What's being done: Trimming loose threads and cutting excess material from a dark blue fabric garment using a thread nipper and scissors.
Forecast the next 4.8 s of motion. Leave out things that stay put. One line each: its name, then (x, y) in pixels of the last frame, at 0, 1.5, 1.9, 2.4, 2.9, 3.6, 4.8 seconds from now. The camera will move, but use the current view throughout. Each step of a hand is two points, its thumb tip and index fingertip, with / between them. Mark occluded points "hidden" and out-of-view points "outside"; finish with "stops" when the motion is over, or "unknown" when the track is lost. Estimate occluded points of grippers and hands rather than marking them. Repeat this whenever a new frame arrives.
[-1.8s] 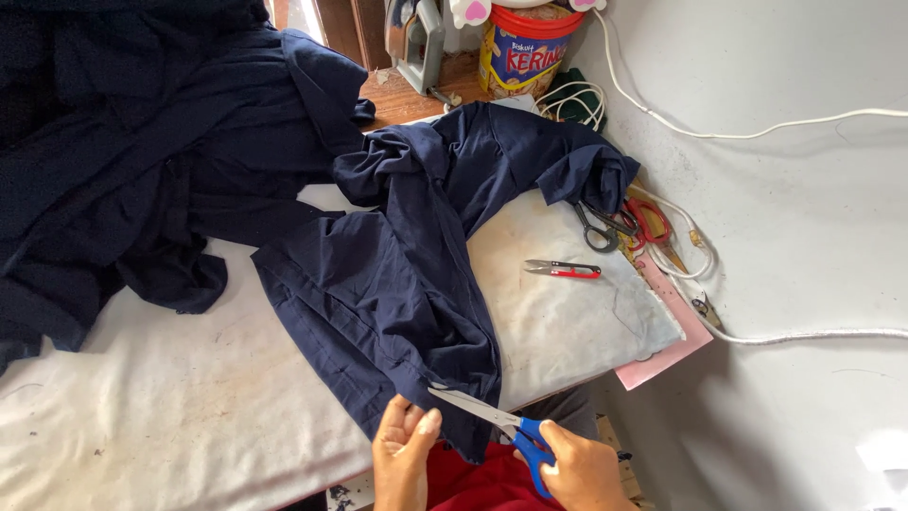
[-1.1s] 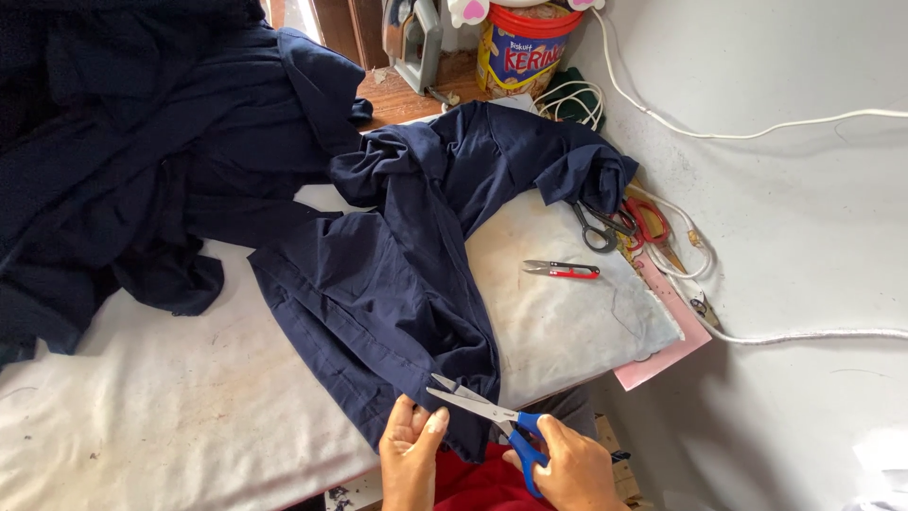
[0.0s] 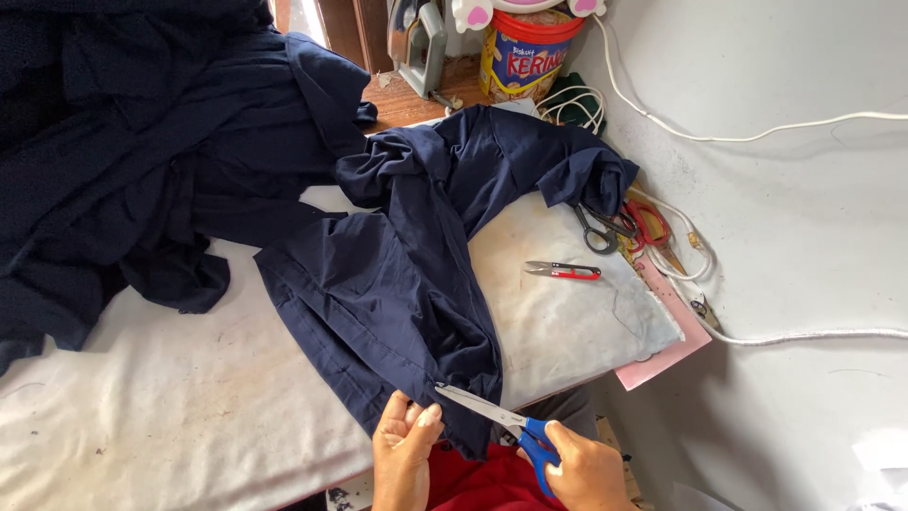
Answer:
dark blue long-sleeved garment: (420, 263) (423, 261) (436, 268) (441, 271) (445, 269) (455, 261) (449, 252)
blue-handled scissors: (515, 423) (530, 408) (597, 403) (630, 393) (620, 395) (563, 389) (638, 278)
left hand: (435, 406)/(434, 380) (450, 388)/(454, 376) (396, 341)/(397, 346) (274, 314)/(279, 315) (334, 326)/(348, 331) (495, 411)/(508, 436) (353, 414)/(340, 364)
right hand: (522, 452)/(547, 443) (509, 426)/(519, 421) (568, 428)/(580, 426) (604, 436)/(604, 425) (583, 431)/(597, 432) (537, 422)/(535, 426) (446, 435)/(440, 443)

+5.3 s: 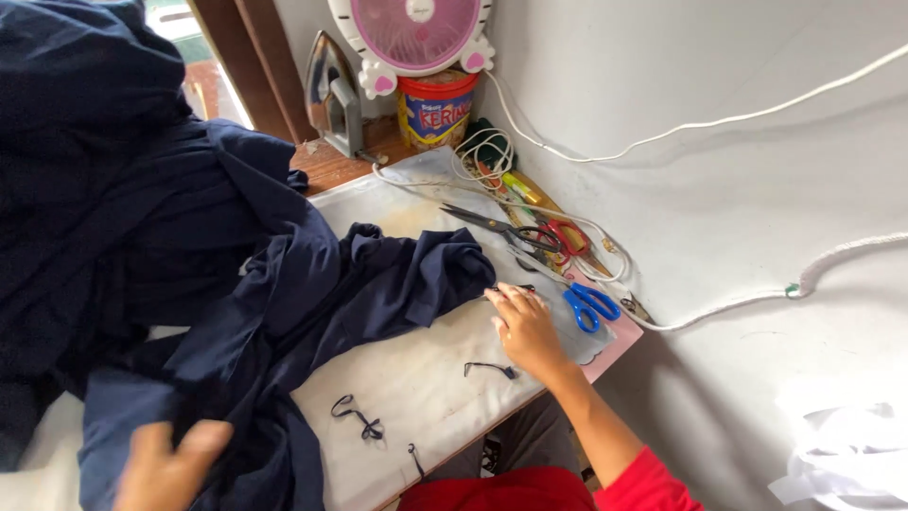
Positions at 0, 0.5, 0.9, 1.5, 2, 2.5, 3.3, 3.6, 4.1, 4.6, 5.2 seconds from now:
dark blue long-sleeved garment: (291, 326) (280, 314) (276, 308) (274, 310) (308, 286) (396, 197) (379, 222) (380, 217) (427, 216) (389, 243) (387, 242)
red and black thread nipper: (516, 290) (500, 330) (412, 407) (507, 332) (594, 264) (590, 394) (461, 286) (446, 258) (463, 268) (481, 278) (485, 286)
long looped dark fabric scrap: (359, 419) (359, 419) (359, 419) (377, 481) (376, 480) (376, 480) (376, 480) (376, 480) (376, 480) (376, 480) (384, 497)
left hand: (208, 429)/(166, 410) (134, 380)/(115, 371) (274, 373)/(242, 347) (283, 388)/(252, 364) (248, 309)/(248, 290) (350, 258)/(347, 251) (402, 465)/(378, 429) (371, 466)/(357, 462) (415, 422)/(420, 417) (329, 411)/(330, 385) (318, 462)/(336, 437)
right hand: (500, 319)/(490, 294) (501, 336)/(508, 333) (397, 428)/(419, 412) (446, 438)/(419, 448) (561, 269)/(564, 279) (569, 399)/(549, 393) (447, 288)/(446, 298) (433, 260)/(439, 265) (542, 198)/(535, 173) (478, 289)/(483, 268) (382, 491)/(394, 498)

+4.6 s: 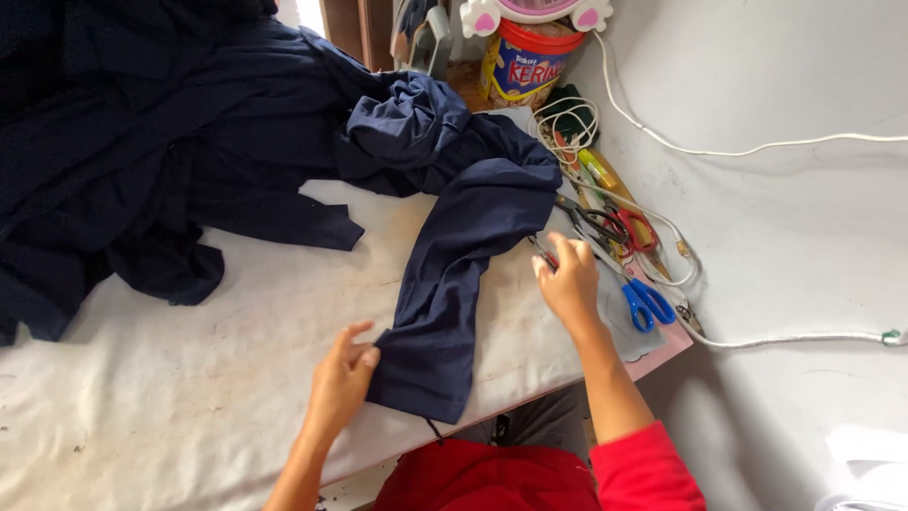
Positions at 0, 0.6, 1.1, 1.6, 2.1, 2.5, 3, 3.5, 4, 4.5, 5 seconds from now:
dark blue long-sleeved garment: (461, 199) (457, 197) (461, 198) (459, 199) (461, 199) (460, 199) (459, 198) (455, 190) (483, 200) (471, 207) (480, 211)
blue-handled scissors: (624, 278) (624, 278) (624, 278) (624, 278) (624, 278) (624, 278) (624, 278) (624, 278) (631, 285) (627, 291) (591, 421)
long looped dark fabric scrap: (433, 427) (430, 448) (427, 463) (440, 495) stops
left hand: (371, 354)/(374, 328) (350, 399)/(370, 380) (350, 403)/(362, 385) (402, 448)/(410, 427) (404, 445)/(405, 418) (406, 444)/(407, 416) (415, 415)/(403, 437) (300, 361)/(329, 331) (398, 424)/(390, 394) (367, 410)/(371, 384) (379, 416)/(403, 406)
right hand: (534, 266)/(543, 245) (417, 443)/(427, 452) (435, 472)/(446, 480) (441, 417)/(442, 423) (436, 412)/(437, 419) (432, 416)/(437, 415) (445, 431)/(451, 438) (481, 262)/(476, 259) (638, 314)/(650, 298) (646, 326)/(651, 309) (592, 420)/(579, 417)

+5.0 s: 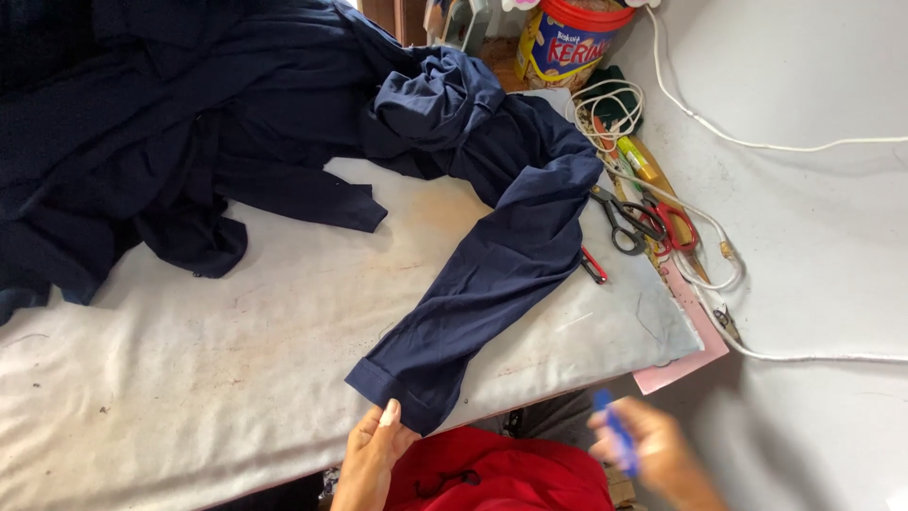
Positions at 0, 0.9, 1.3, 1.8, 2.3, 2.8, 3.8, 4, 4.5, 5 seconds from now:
blue-handled scissors: (613, 423) (505, 433) (510, 434) (502, 429) (490, 424) (487, 420) (478, 414) (481, 413) (513, 440) (513, 433)
left hand: (393, 401)/(418, 392) (398, 399)/(423, 397) (403, 408)/(422, 386) (405, 415)/(422, 387) (415, 422)/(421, 392) (419, 421)/(420, 386) (409, 414)/(410, 385) (405, 416)/(402, 384) (440, 431)/(435, 390) (435, 422)/(429, 384)
right hand: (613, 421)/(599, 416) (542, 473)/(542, 442) (554, 468)/(550, 451) (548, 462)/(544, 443) (533, 454)/(532, 435) (524, 450)/(532, 435) (505, 444)/(524, 428) (515, 435)/(528, 431) (513, 472)/(551, 466) (526, 463)/(551, 454)

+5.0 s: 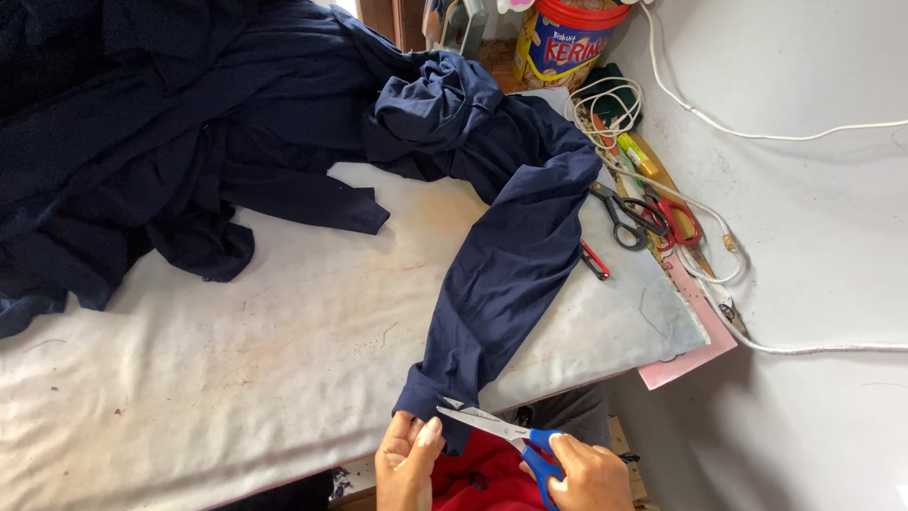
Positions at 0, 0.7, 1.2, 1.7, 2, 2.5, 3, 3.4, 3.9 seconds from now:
blue-handled scissors: (515, 433) (505, 426) (511, 411) (524, 439) (527, 439) (527, 435) (524, 430) (516, 426) (513, 423)
left hand: (437, 422)/(431, 385) (436, 424)/(426, 385) (427, 409)/(419, 374) (463, 431)/(456, 395) (449, 423)/(439, 390) stops
right hand: (531, 464)/(556, 454) (542, 463)/(543, 439) (529, 440)/(550, 437) (526, 468)/(561, 464) (556, 474)/(564, 459) (572, 470)/(571, 454) (571, 460)/(569, 448) (564, 454)/(563, 444) (565, 457)/(561, 440)

